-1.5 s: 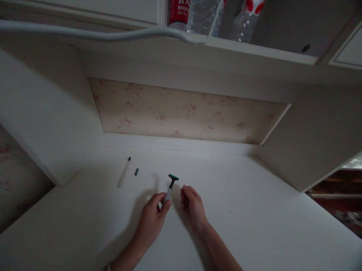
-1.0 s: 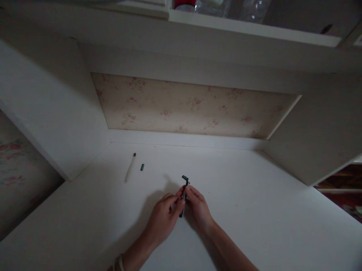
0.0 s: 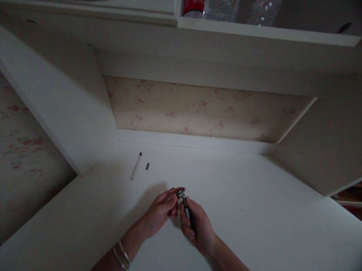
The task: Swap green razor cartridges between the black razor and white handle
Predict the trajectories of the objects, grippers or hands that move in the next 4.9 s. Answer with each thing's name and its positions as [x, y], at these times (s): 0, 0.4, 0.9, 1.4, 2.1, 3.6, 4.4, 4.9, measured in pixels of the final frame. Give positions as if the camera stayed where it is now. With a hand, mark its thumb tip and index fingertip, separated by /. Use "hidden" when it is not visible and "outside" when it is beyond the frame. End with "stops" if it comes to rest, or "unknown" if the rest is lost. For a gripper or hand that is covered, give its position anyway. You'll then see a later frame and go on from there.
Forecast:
black and silver razor handle: [187, 211] [188, 211] [188, 211] [189, 193] [185, 178] [178, 176] stops
green razor cartridge: [180, 193] [181, 194] [176, 190] [173, 187] [176, 195] [178, 196] [183, 198] [184, 204]
left hand: [177, 195]/[184, 190] [177, 197]/[184, 191] [175, 193]/[181, 187] [175, 191]/[174, 184] [179, 203]/[173, 191] [180, 203]/[175, 191] [179, 203]/[181, 187] [178, 202]/[184, 194]
right hand: [186, 196]/[182, 212] [186, 198]/[185, 214] [187, 197]/[186, 213] [187, 194]/[184, 191] [185, 178]/[185, 180] [186, 190]/[182, 196] [184, 193]/[187, 202] [184, 198]/[191, 207]

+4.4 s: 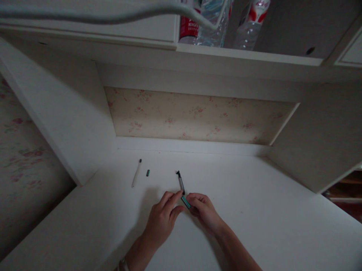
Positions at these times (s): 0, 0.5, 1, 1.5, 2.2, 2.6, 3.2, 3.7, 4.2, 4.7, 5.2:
green razor cartridge: [186, 202] [187, 208] [186, 203] [179, 196] [171, 191] [171, 192] [171, 190] [175, 192] [171, 188] stops
white toothbrush with dark bristles: [136, 173] [136, 173] [136, 173] [136, 173] [136, 173] [136, 176] [177, 175] [197, 186] [172, 212] [176, 208] [182, 201]
left hand: [182, 207]/[183, 192] [181, 207]/[187, 199] [179, 205]/[184, 201] [171, 200]/[176, 194] [166, 196]/[168, 189] [167, 196]/[169, 190] [165, 195]/[169, 188] [169, 196]/[172, 191] [164, 194]/[168, 188] stops
right hand: [187, 198]/[190, 206] [187, 202]/[194, 211] [192, 190]/[189, 201] [174, 197]/[167, 194] [131, 187]/[137, 183] [129, 191]/[133, 188] [168, 194]/[169, 178] [199, 191]/[191, 191] [176, 215]/[173, 225] [178, 210]/[178, 225] [182, 207]/[181, 221]

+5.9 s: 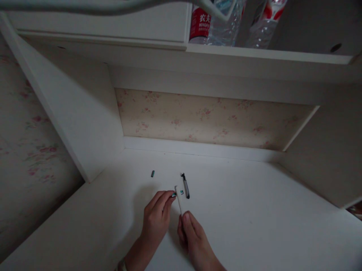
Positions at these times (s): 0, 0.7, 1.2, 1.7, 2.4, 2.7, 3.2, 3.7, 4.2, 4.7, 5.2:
white toothbrush with dark bristles: [181, 210] [178, 212] [186, 208] [181, 213] [180, 212] [182, 211] [181, 213] [188, 206] [180, 214] [183, 211] [186, 207]

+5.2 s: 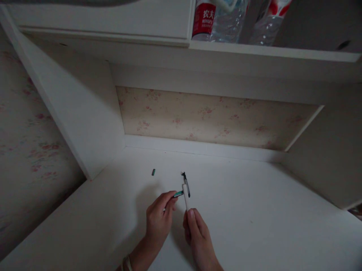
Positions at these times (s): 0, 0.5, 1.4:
white toothbrush with dark bristles: [188, 206] [181, 213] [185, 210]

